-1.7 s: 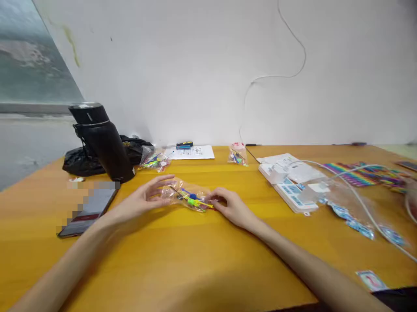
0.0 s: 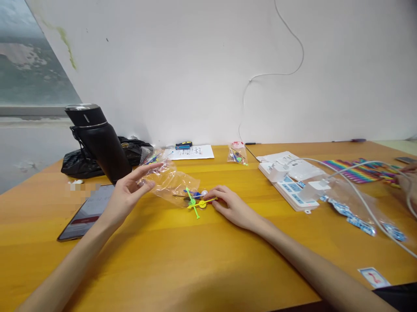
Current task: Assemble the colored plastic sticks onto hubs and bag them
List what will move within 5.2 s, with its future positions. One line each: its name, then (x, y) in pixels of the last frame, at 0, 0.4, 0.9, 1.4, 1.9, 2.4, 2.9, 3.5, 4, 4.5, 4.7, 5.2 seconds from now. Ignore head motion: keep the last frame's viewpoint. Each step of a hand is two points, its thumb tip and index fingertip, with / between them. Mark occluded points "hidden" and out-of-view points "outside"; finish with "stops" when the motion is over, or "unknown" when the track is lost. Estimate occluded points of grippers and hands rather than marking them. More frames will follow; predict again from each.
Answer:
clear plastic bag: (171, 184) (157, 176) (186, 184) (191, 186) (190, 186) (192, 180) (195, 181) (194, 179) (196, 180) (173, 172) (159, 174) (162, 180)
left hand: (157, 180)/(161, 166) (136, 170)/(137, 157) (168, 186)/(168, 171) (173, 194)/(176, 173) (169, 189)/(173, 171) (172, 192)/(172, 168) (174, 195)/(175, 170) (174, 196)/(172, 165) (176, 197)/(175, 171) (159, 180)/(156, 162) (149, 179)/(145, 166) (152, 189)/(152, 183)
right hand: (215, 203)/(204, 201) (221, 199)/(206, 193) (218, 189)/(211, 191) (220, 189)/(209, 187) (220, 191)/(209, 179) (221, 187)/(209, 180) (215, 192)/(210, 189) (216, 188)/(218, 193) (216, 188)/(214, 194) (219, 185)/(216, 192) (216, 188)/(214, 195) (214, 200)/(209, 194)

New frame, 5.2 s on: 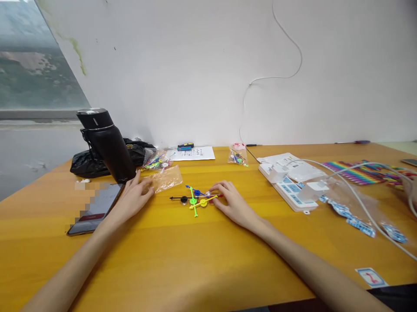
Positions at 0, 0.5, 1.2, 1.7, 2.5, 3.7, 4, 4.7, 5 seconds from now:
yellow arrow stick: (203, 202) (203, 202) (200, 196) (201, 195) (204, 205) (201, 208) (202, 207) (217, 182) (213, 176)
yellow round hub: (203, 203) (203, 204) (199, 196) (201, 195) (202, 203) (200, 210) (186, 201) (184, 197) (183, 195)
left hand: (155, 189)/(155, 183) (176, 197)/(189, 192) (201, 198)/(201, 200) (200, 200)/(198, 197) (207, 208)/(207, 205) (205, 218)/(204, 216) (197, 202)/(193, 204) (167, 187)/(166, 189) (176, 187)/(181, 186)
right hand: (214, 199)/(210, 194) (209, 202)/(208, 202) (209, 204)/(206, 200) (209, 204)/(206, 200) (206, 205)/(205, 197) (205, 213)/(207, 216) (203, 210)/(202, 213) (222, 182)/(223, 183) (218, 176)/(218, 176)

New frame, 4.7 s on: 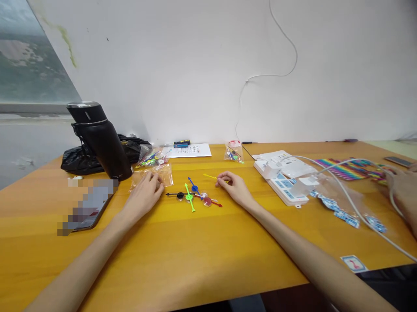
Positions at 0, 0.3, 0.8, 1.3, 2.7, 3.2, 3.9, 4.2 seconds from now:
yellow arrow stick: (214, 178) (210, 172) (203, 171) stops
yellow round hub: (180, 191) (179, 190) (177, 187) (192, 196) (239, 170) stops
white arrow stick: (204, 196) (204, 196) (204, 196) (204, 196) (204, 196) (201, 197) (197, 193) (189, 189)
white round hub: (204, 195) (204, 195) (204, 195) (204, 195) (204, 195) (200, 197) (197, 193) (188, 191)
left hand: (163, 183)/(162, 185) (173, 183)/(178, 182) (183, 190)/(188, 185) (191, 202)/(194, 193) (183, 195)/(186, 194) (183, 195)/(187, 193) (195, 199)/(199, 188) (192, 194)/(196, 195)
right hand: (218, 178)/(219, 179) (214, 173)/(214, 173) (210, 167)/(208, 166) (197, 196)/(197, 195) (209, 194)/(211, 196) (205, 196)/(206, 199) (201, 194)/(200, 196) (198, 203)/(196, 196)

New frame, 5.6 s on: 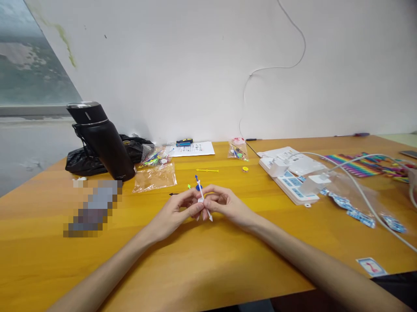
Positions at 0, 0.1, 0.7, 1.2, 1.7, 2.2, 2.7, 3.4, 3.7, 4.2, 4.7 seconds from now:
white arrow stick: (204, 200) (205, 201) (208, 208) (204, 201) (205, 210) (206, 205) (199, 194) (208, 202) (214, 194) (224, 183) (212, 166)
white round hub: (201, 201) (201, 202) (201, 203) (200, 203) (200, 209) (201, 207) (201, 199) (202, 207) (194, 203) (202, 206) (206, 212)
left hand: (205, 203)/(204, 210) (205, 203)/(204, 210) (205, 205)/(204, 213) (205, 205)/(202, 213) (205, 213)/(204, 218) (205, 211)/(204, 217) (203, 204)/(201, 207) (203, 215)/(203, 214) (199, 205)/(199, 208) (206, 209)/(209, 208) (208, 217)/(214, 214)
right hand: (205, 202)/(198, 199) (205, 203)/(199, 199) (206, 205)/(203, 206) (204, 204)/(202, 205) (204, 211)/(205, 214) (204, 210)/(206, 214) (202, 204)/(201, 193) (204, 203)/(201, 201) (210, 198)/(207, 201) (220, 174)/(214, 181) (219, 166)/(216, 165)

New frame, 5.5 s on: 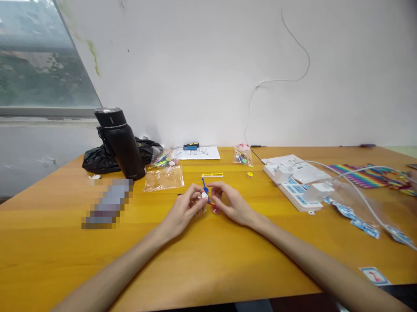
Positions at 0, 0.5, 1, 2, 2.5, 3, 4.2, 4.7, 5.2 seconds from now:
white round hub: (205, 197) (208, 199) (230, 175) (248, 176) (257, 177) stops
red arrow stick: (219, 210) (219, 210) (219, 210) (219, 210) (219, 210) (219, 210) (208, 197) (209, 201) (205, 206)
red round hub: (216, 210) (216, 210) (216, 210) (216, 210) (216, 210) (216, 210) (209, 199) (207, 202) (207, 210)
left hand: (208, 199)/(207, 200) (210, 202)/(212, 195) (203, 198)/(208, 197) (194, 197)/(200, 196) (193, 198)/(200, 196) (196, 202)/(206, 199) (209, 201)/(212, 201) (209, 207)/(211, 214) (206, 220)/(209, 210)
right hand: (213, 196)/(207, 185) (212, 205)/(205, 197) (232, 176)/(232, 172) (251, 181)/(244, 180) unknown

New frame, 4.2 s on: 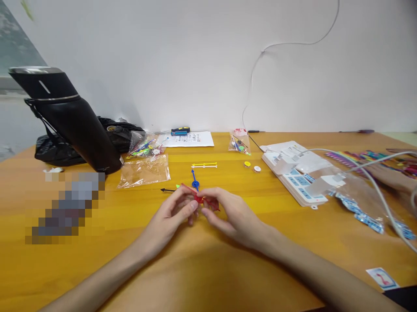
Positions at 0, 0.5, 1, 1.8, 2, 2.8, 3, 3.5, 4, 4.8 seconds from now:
red arrow stick: (197, 196) (198, 201) (193, 207) (195, 222) (197, 227) (196, 235) (206, 239) (212, 177) (207, 160) (206, 165)
red round hub: (198, 198) (196, 202) (195, 212) (199, 221) (198, 221) (194, 221) (193, 221) (197, 224) (205, 231) (197, 216)
left hand: (197, 203)/(202, 200) (198, 209)/(200, 216) (195, 223)/(200, 208) (204, 221)/(207, 223) (205, 225)/(206, 226) (201, 231)/(205, 234) (199, 227)/(199, 233) (203, 227)/(201, 232) (210, 237)/(210, 243) (208, 223)/(203, 234)
right hand: (203, 213)/(197, 198) (203, 209)/(196, 199) (207, 212)/(194, 206) (199, 229)/(191, 224) (200, 228)/(196, 229) (199, 231)/(198, 238) (202, 231)/(203, 240) (215, 180)/(210, 175) (213, 161)/(210, 161) (205, 231)/(190, 214)

